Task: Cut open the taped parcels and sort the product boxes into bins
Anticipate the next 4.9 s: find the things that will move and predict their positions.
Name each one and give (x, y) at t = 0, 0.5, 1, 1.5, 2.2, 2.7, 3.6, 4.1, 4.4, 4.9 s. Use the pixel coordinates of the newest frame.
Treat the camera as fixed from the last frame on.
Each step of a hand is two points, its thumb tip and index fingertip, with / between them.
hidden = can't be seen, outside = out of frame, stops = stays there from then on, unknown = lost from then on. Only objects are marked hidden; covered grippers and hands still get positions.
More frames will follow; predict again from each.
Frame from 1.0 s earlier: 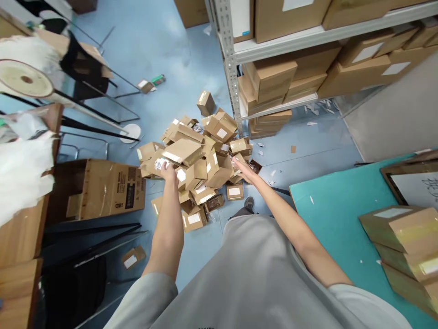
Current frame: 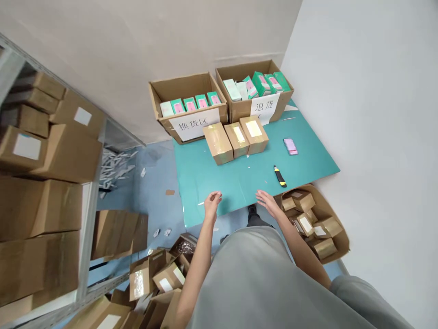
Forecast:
long taped parcel with white labels: (255, 134) (253, 129) (262, 134) (246, 173) (235, 188) (235, 184) (233, 182) (234, 185) stops
left hand: (220, 191)/(218, 193) (245, 169)/(241, 172) (244, 164)/(240, 167) (221, 170)/(222, 174) (220, 198)/(217, 193) (217, 191)/(220, 196) (213, 189)/(213, 191) (221, 204)/(217, 199) (223, 200)/(221, 196) (217, 197)/(219, 198)
right hand: (257, 191)/(256, 191) (246, 141)/(259, 133) (262, 142)/(272, 134) (257, 191)/(255, 171) (252, 195)/(256, 184) (250, 181)/(250, 181) (253, 177)/(252, 177) (256, 188)/(256, 185) (253, 189)/(252, 187) (256, 181)/(254, 185)

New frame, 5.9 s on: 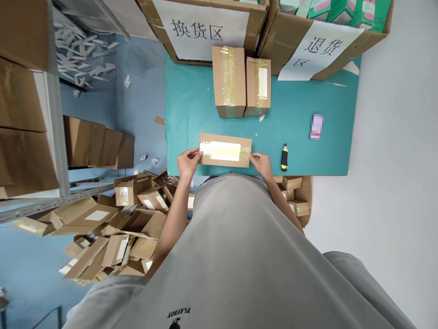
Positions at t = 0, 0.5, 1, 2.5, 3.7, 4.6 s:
long taped parcel with white labels: (225, 150) (243, 154) (246, 153) (204, 152) (232, 153) (233, 150)
left hand: (202, 152)/(200, 149) (253, 161)/(244, 156) (260, 163)/(260, 164) (185, 159)/(185, 160) (212, 171)/(208, 170) (214, 166)/(212, 158)
right hand: (246, 154)/(246, 156) (267, 155)/(266, 158) (263, 161)/(263, 164) (185, 171)/(182, 168) (252, 169)/(251, 169) (251, 165)/(251, 156)

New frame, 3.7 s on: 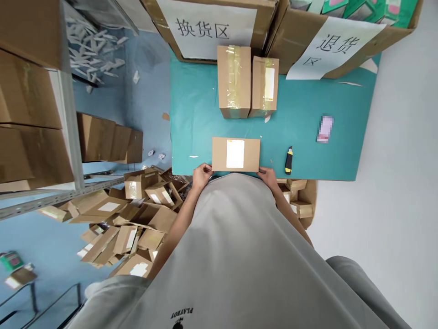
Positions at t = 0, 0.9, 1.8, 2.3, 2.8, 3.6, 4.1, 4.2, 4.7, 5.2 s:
large yellow-taped parcel: (234, 80) (234, 80) (234, 80) (234, 80) (239, 84) (260, 83) stops
small taped parcel with label: (265, 86) (265, 86) (265, 86) (265, 86) (269, 85) (289, 87) stops
yellow and black utility knife: (289, 160) (289, 160) (289, 160) (289, 160) (289, 160) (290, 152) (274, 156) (271, 154) (224, 156) (222, 150)
left hand: (215, 172)/(211, 171) (217, 168)/(216, 159) (209, 145)/(209, 143) (214, 136)/(204, 130) (233, 109)/(226, 101) (226, 127)/(213, 117) (223, 153)/(212, 131) (221, 156)/(215, 137) (219, 161)/(220, 145) (220, 161)/(220, 145)
right hand: (255, 171)/(254, 171) (253, 169)/(254, 158) (261, 149)/(257, 147) (259, 135)/(264, 130) (263, 102)/(270, 98) (284, 147)/(293, 145) (276, 145)/(272, 146) (272, 142)/(269, 143) (225, 155)/(226, 153) (224, 155)/(221, 152)

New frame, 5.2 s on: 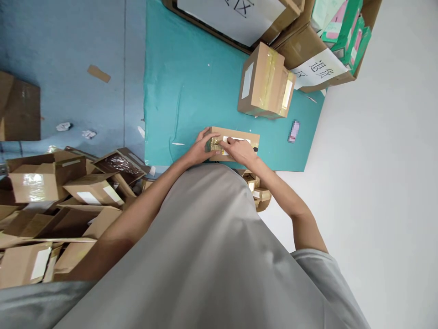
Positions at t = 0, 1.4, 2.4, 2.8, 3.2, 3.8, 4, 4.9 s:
long taped parcel with white labels: (233, 145) (238, 143) (226, 144) (235, 139) (240, 142) (243, 142) stops
yellow and black utility knife: (231, 143) (267, 145) (268, 152) (271, 151) (267, 147) (238, 155) (236, 155) (234, 163)
left hand: (221, 153)/(219, 135) (227, 132)/(218, 132) (205, 128)/(195, 130) (209, 131)/(202, 128) (222, 130)/(225, 123) (231, 137)/(232, 131) stops
right hand: (227, 147)/(220, 143) (262, 146)/(256, 146) (260, 143)/(260, 150) (259, 140)/(260, 145) (261, 144)/(262, 143) (234, 157)/(235, 146) (233, 157)/(235, 144) (237, 171)/(236, 158)

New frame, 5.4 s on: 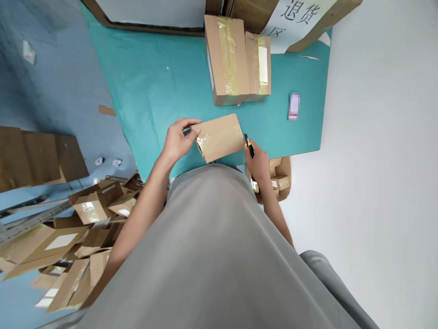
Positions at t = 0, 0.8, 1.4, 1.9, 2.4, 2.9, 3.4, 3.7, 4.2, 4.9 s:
long taped parcel with white labels: (219, 137) (218, 138) (217, 138) (202, 146) (222, 141) (225, 140) (225, 139) (224, 140) (223, 139) (206, 139)
yellow and black utility knife: (250, 147) (245, 145) (244, 155) (235, 146) (252, 146) (218, 143) (213, 141) (215, 140) (266, 143) (252, 156)
left hand: (202, 130)/(203, 122) (238, 144)/(241, 137) (235, 144)/(239, 134) (188, 155)/(186, 141) (202, 146)/(197, 131) (205, 145)/(203, 132) (204, 144)/(203, 132) (204, 143)/(202, 132) (203, 141)/(199, 132) (176, 138)/(170, 128)
right hand: (246, 145)/(247, 138) (244, 144)/(243, 135) (245, 160)/(245, 153) (230, 134)/(230, 143) (250, 139)/(249, 147) (218, 142)/(216, 139) (217, 141)/(214, 142) (218, 141)/(214, 143) (264, 146)/(260, 148) (243, 148)/(239, 147)

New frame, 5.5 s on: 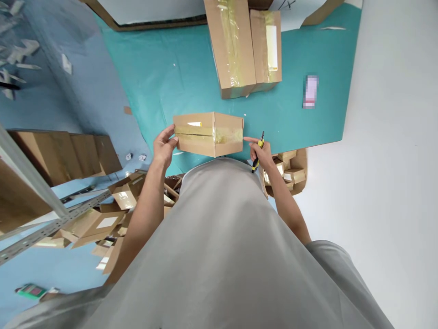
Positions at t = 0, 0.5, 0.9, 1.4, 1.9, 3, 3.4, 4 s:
long taped parcel with white labels: (209, 134) (213, 135) (217, 135) (216, 136) (221, 139) (220, 136) (217, 137) (216, 135)
yellow and black utility knife: (258, 153) (249, 151) (256, 139) (243, 144) (210, 150) (207, 164) (253, 150) (246, 139)
right hand: (247, 141)/(243, 143) (234, 141)/(234, 147) (245, 138)/(244, 142) (227, 145)/(237, 152) (207, 152)/(207, 152) (207, 169)/(208, 169) (248, 152)/(251, 148) (243, 141)/(245, 139)

